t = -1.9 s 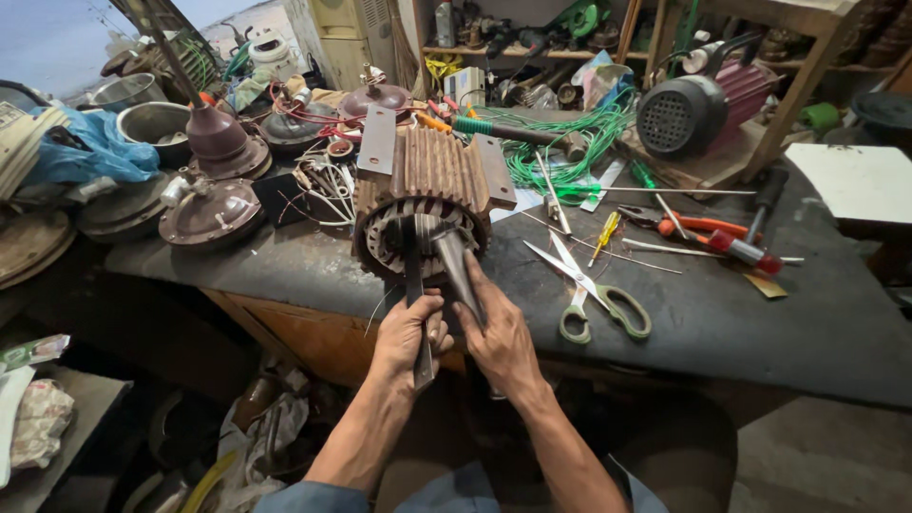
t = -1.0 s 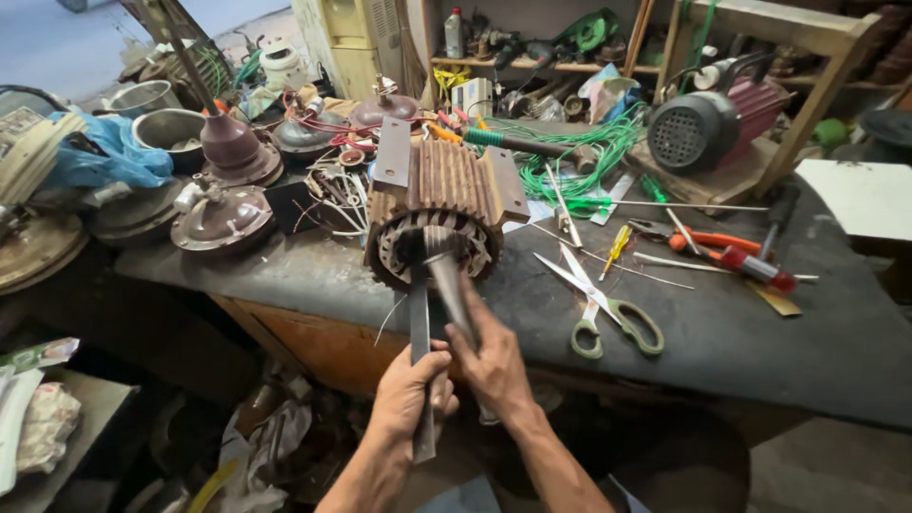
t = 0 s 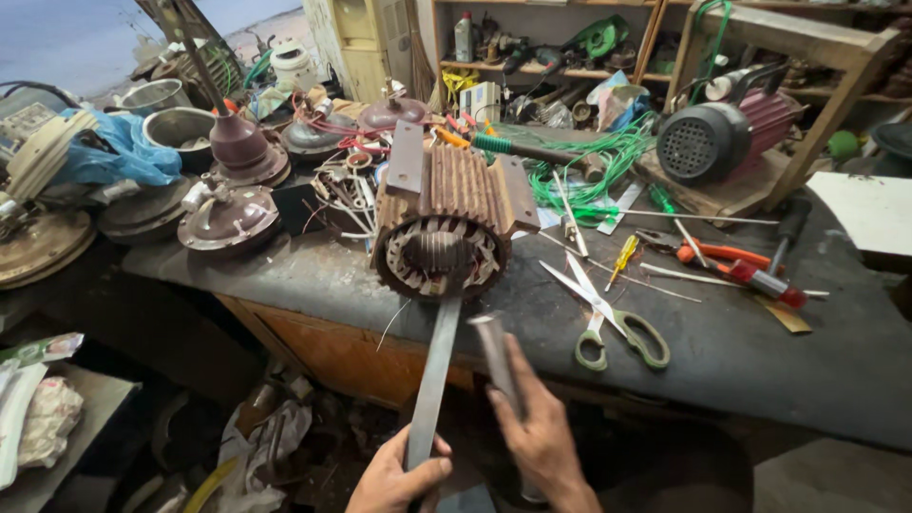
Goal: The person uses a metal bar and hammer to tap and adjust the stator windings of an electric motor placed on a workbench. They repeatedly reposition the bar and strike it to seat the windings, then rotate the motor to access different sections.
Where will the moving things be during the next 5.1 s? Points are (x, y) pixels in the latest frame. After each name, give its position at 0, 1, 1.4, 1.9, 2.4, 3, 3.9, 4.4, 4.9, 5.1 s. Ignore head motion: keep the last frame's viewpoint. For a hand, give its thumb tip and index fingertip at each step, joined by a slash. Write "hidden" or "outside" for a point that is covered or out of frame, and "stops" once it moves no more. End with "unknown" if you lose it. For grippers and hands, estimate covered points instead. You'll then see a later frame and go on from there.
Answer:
ribbed rusty motor stator housing: (446, 217) (446, 217) (446, 217) (434, 213) (472, 210) (534, 214) stops
long flat metal bar: (432, 388) (421, 392) (451, 396) (432, 387) (445, 374) (499, 370) (547, 389) (577, 349) (583, 318) (580, 319)
shiny metal cylinder used as hammer: (506, 392) (628, 413) (633, 371) (547, 216) (602, 246) (639, 272) (757, 344) (761, 364) (696, 336) (662, 315)
left hand: (447, 463)/(442, 447) (392, 501)/(402, 488) (431, 484)/(439, 471) (427, 470)/(434, 459) (436, 463)/(439, 454) (494, 447)/(494, 437) (564, 457)/(559, 445) (608, 359)/(603, 351) (609, 310)/(612, 321) (606, 309)/(606, 317)
right hand: (495, 390)/(515, 332) (622, 440)/(640, 380) (617, 377)/(619, 331) (535, 243)/(518, 205) (586, 273)/(577, 237) (611, 266)/(627, 230) (724, 336)/(724, 290) (730, 355)/(723, 311) (676, 337)/(656, 282) (650, 330)/(640, 263)

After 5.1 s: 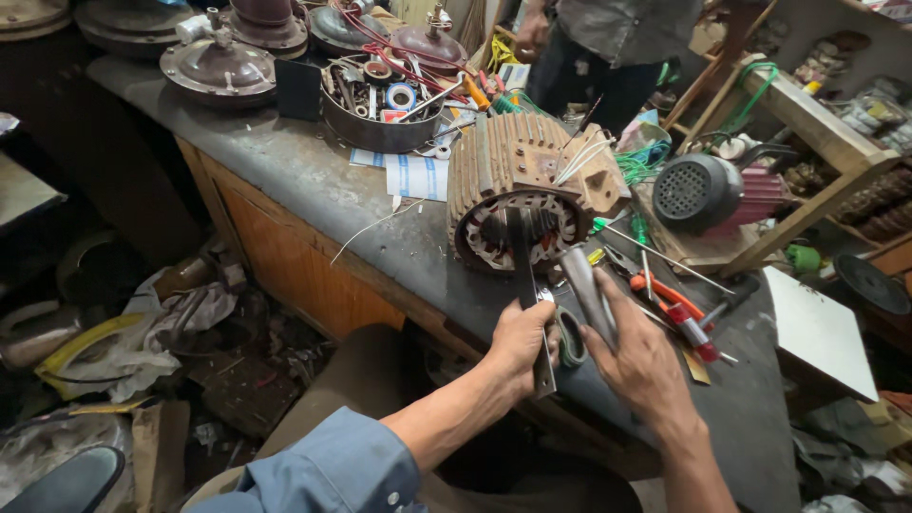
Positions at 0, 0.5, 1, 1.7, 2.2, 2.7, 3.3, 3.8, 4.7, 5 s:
long flat metal bar: (529, 302) (526, 299) (537, 306) (541, 332) (535, 318) (522, 315) (526, 299) (529, 298) (529, 298) (527, 313)
shiny metal cylinder used as hammer: (600, 321) (579, 295) (580, 288) (580, 292) (577, 304) (581, 309) (581, 299) (583, 293) (582, 274) (584, 295)
left hand: (554, 301)/(552, 308) (552, 294)/(548, 306) (557, 296)/(552, 314) (562, 323)/(558, 331) (561, 322)/(559, 331) (550, 327)/(547, 327) (553, 297)/(546, 306) (553, 291)/(550, 301) (556, 294)/(551, 310) (555, 312)/(550, 320)
right hand: (584, 330)/(601, 268) (570, 311)/(572, 249) (569, 305)/(567, 246) (564, 307)/(570, 251) (567, 320)/(573, 260) (567, 321)/(575, 264) (570, 318)/(578, 258) (574, 312)/(578, 252) (570, 309)/(573, 250) (575, 312)/(584, 254)

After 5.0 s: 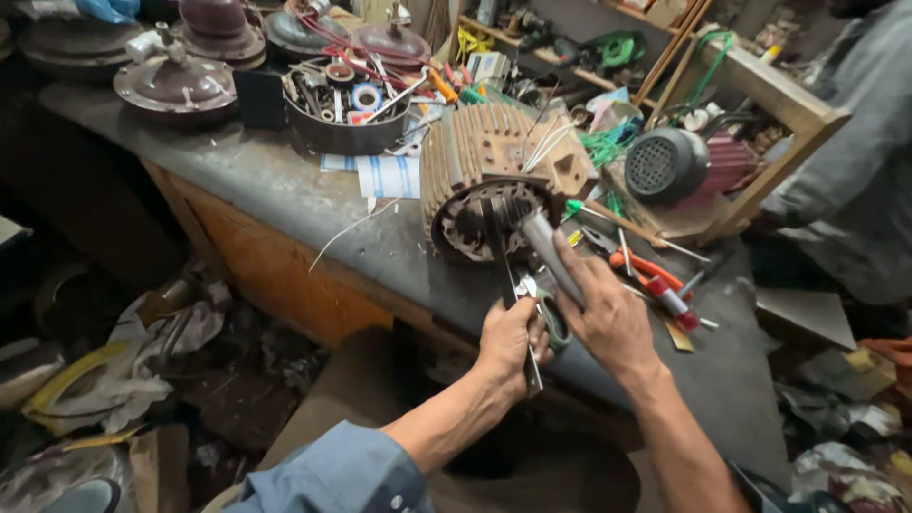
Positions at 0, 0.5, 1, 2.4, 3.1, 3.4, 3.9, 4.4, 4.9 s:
long flat metal bar: (510, 296) (519, 304) (521, 320) (522, 284) (521, 287) (527, 294) (530, 294) (537, 328) (532, 338)
shiny metal cylinder used as hammer: (563, 274) (544, 272) (541, 272) (553, 268) (561, 264) (560, 264) (569, 254) (566, 272) (560, 283)
left hand: (537, 293)/(533, 301) (540, 304)/(538, 308) (545, 322)/(542, 322) (546, 278)/(544, 288) (545, 278)/(542, 295) (552, 287)/(548, 309) (556, 300)/(554, 310) (557, 320)/(555, 332) (558, 341)/(554, 348)
right hand: (556, 291)/(560, 233) (541, 291)/(542, 231) (541, 288)/(545, 227) (547, 285)/(544, 226) (556, 280)/(548, 225) (560, 279)/(550, 224) (556, 284)/(555, 222) (558, 294)/(553, 237) (554, 306)/(548, 247)

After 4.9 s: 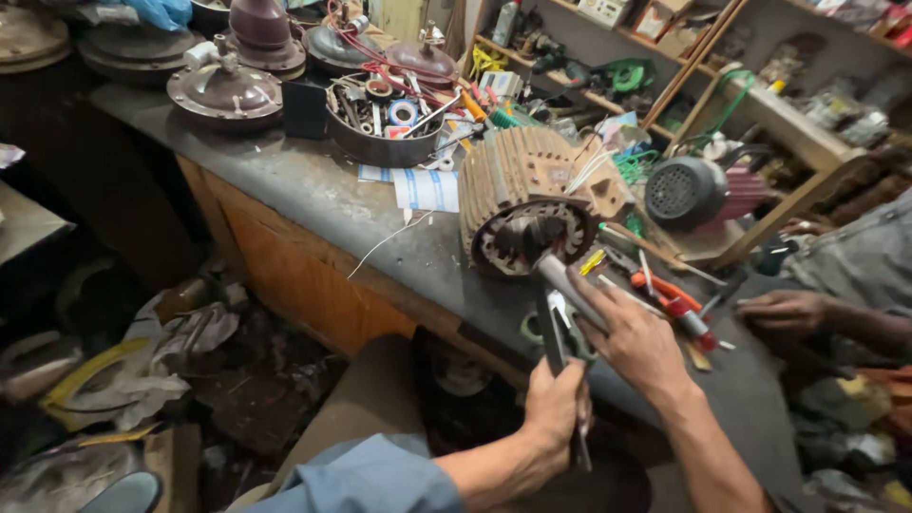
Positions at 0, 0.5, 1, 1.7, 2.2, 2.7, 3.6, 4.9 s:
ribbed rusty motor stator housing: (533, 204) (533, 204) (533, 204) (553, 197) (574, 186) (614, 194) (643, 228) (638, 221)
long flat metal bar: (557, 362) (597, 383) (625, 413) (611, 433) (682, 446) (681, 460) (659, 476) (565, 338)
shiny metal cylinder used as hammer: (587, 309) (617, 426) (580, 428) (564, 438) (614, 447) (620, 458) (613, 474) (568, 370)
left hand: (583, 365)/(579, 373) (590, 472)/(587, 441) (524, 390)/(511, 366) (506, 247)/(492, 158) (522, 224)/(535, 131) (586, 219)/(628, 128) (647, 238)/(716, 196) (537, 443)/(548, 417)
right hand: (580, 331)/(576, 274) (626, 413)/(643, 376) (579, 452)/(605, 407) (571, 458)/(607, 424) (594, 455)/(629, 423) (604, 470)/(641, 436) (597, 497)/(623, 457) (562, 336)/(567, 303)

